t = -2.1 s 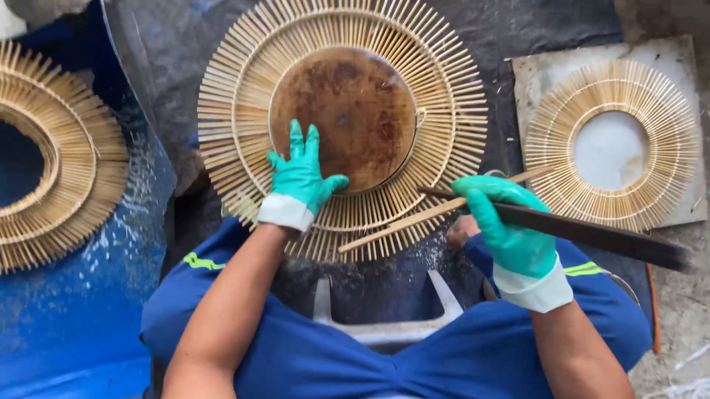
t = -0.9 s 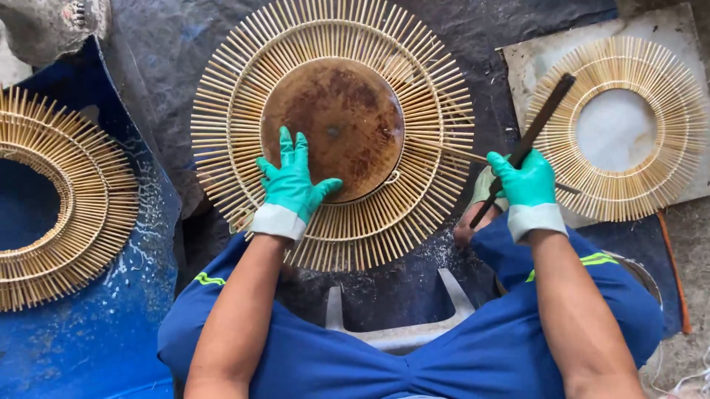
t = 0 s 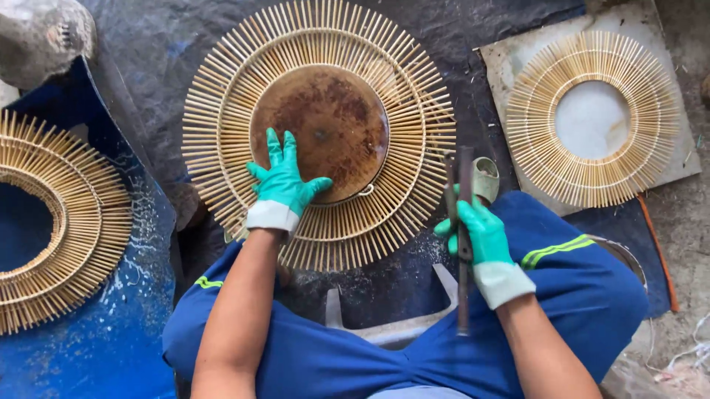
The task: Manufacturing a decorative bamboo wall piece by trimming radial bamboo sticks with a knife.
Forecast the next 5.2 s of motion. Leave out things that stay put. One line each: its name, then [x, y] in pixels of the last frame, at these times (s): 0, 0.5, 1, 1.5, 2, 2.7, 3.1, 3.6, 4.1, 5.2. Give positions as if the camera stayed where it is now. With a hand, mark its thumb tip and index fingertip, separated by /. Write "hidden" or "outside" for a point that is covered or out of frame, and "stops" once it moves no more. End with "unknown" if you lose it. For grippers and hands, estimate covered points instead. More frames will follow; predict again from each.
long dark knife: [464, 238] [463, 256] [461, 248] [494, 193] [456, 253] [480, 249] [523, 128] [502, 139] [512, 132] [495, 145]
thin bamboo measuring stick: [450, 194] [442, 213] [443, 215] [461, 181] [435, 230] [449, 234] [487, 140] [483, 156] [487, 146] [478, 158]
left hand: [330, 190]/[287, 137] [333, 189]/[293, 139] [332, 190]/[294, 137] [323, 187]/[299, 140] [333, 187]/[297, 135] [326, 194]/[306, 144] [328, 194]/[296, 147] [324, 185]/[298, 137] [333, 184]/[295, 138] [317, 192]/[293, 147]
right hand: [460, 210]/[449, 198] [457, 212]/[445, 201] [448, 207]/[434, 208] [481, 180]/[488, 156] [442, 220]/[437, 203] [470, 210]/[469, 190] [491, 144]/[513, 135] [477, 153]/[492, 147] [486, 144]/[497, 141] [474, 153]/[487, 146]

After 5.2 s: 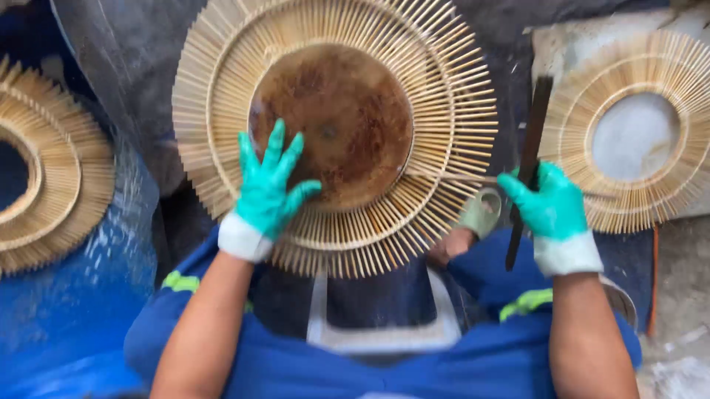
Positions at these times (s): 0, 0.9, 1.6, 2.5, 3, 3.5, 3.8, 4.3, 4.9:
bamboo sunburst piece with brown center disc: [330, 130] [327, 145] [331, 155] [328, 152] [327, 157] [323, 155] [328, 159] [327, 159] [330, 143]
long dark knife: [528, 172] [489, 356] [513, 363] [488, 331] [492, 327] [453, 341] [478, 331] [496, 340] [484, 309]
thin bamboo measuring stick: [505, 182] [384, 284] [389, 296] [390, 290] [407, 284] [365, 298] [390, 292] [398, 291] [401, 267]
left hand: [317, 187]/[296, 133] [335, 203]/[301, 142] [336, 198]/[300, 137] [333, 198]/[301, 137] [333, 209]/[299, 147] [330, 206]/[296, 147] [329, 207]/[300, 146] [328, 212]/[298, 152] [321, 204]/[299, 149]
right hand: [502, 176]/[518, 170] [422, 304]/[418, 288] [417, 294]/[414, 282] [419, 289]/[417, 276] [425, 279]/[423, 268] [391, 296]/[387, 282] [408, 285]/[409, 276] [421, 284]/[420, 274] [425, 277]/[423, 266]

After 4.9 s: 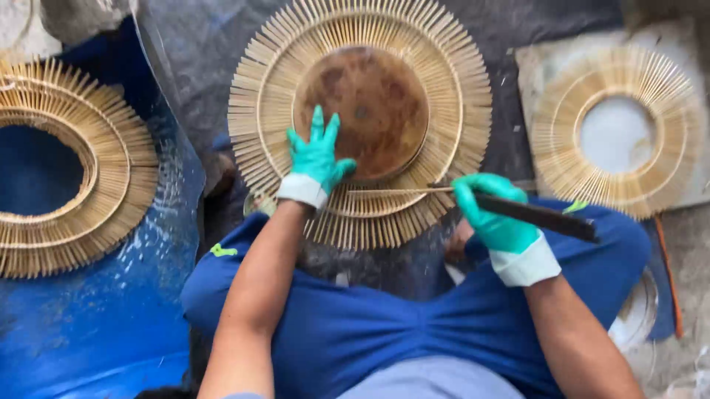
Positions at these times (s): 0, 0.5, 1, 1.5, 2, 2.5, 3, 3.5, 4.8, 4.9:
long dark knife: [517, 211] [522, 208] [524, 216] [596, 149] [544, 119] [556, 119] [533, 157] [473, 258] [513, 214] [494, 237]
thin bamboo measuring stick: [438, 190] [443, 183] [449, 189] [520, 147] [510, 143] [519, 139] [505, 144] [454, 227] [487, 174] [465, 205]
left hand: [353, 170]/[334, 120] [351, 173]/[335, 122] [351, 169]/[331, 119] [352, 169]/[329, 119] [358, 166]/[330, 110] [355, 163]/[331, 109] [367, 159]/[334, 105] [370, 155]/[327, 109] [356, 157]/[319, 102] [360, 158]/[320, 103]
right hand: [461, 194]/[458, 185] [466, 186]/[465, 176] [469, 185]/[471, 176] [530, 144]/[533, 140] [509, 140]/[519, 142] [524, 134]/[532, 134] [518, 144]/[522, 139] [470, 226]/[453, 226] [512, 178]/[517, 159] [495, 200]/[484, 187]

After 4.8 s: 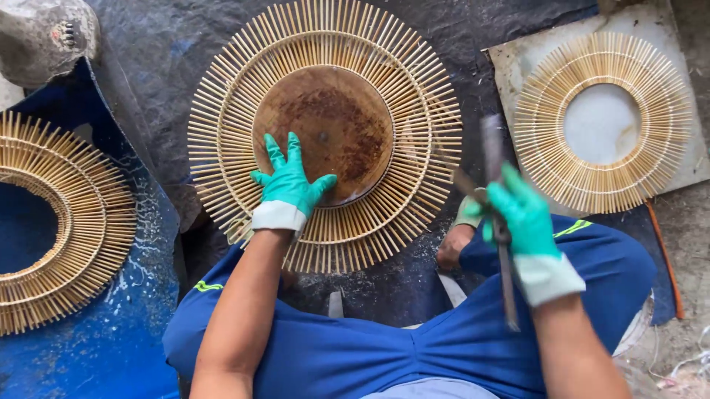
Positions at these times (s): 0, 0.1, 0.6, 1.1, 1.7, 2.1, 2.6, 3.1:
long dark knife: [501, 225] [484, 252] [471, 252] [469, 246] [540, 135] [513, 131] [460, 273] [543, 171]
thin bamboo measuring stick: [470, 186] [450, 221] [445, 222] [444, 216] [496, 151] [490, 149] [436, 249] [489, 184]
left hand: [335, 183]/[290, 132] [338, 183]/[291, 133] [336, 183]/[291, 131] [329, 185]/[294, 133] [330, 187]/[298, 139] [334, 190]/[298, 139] [334, 184]/[290, 139] [319, 195]/[295, 150]
right hand: [495, 189]/[499, 167] [480, 214]/[469, 199] [468, 222]/[458, 214] [468, 218]/[459, 209] [499, 152]/[514, 143] [484, 146]/[504, 139] [449, 232]/[440, 228] [502, 182]/[508, 168]

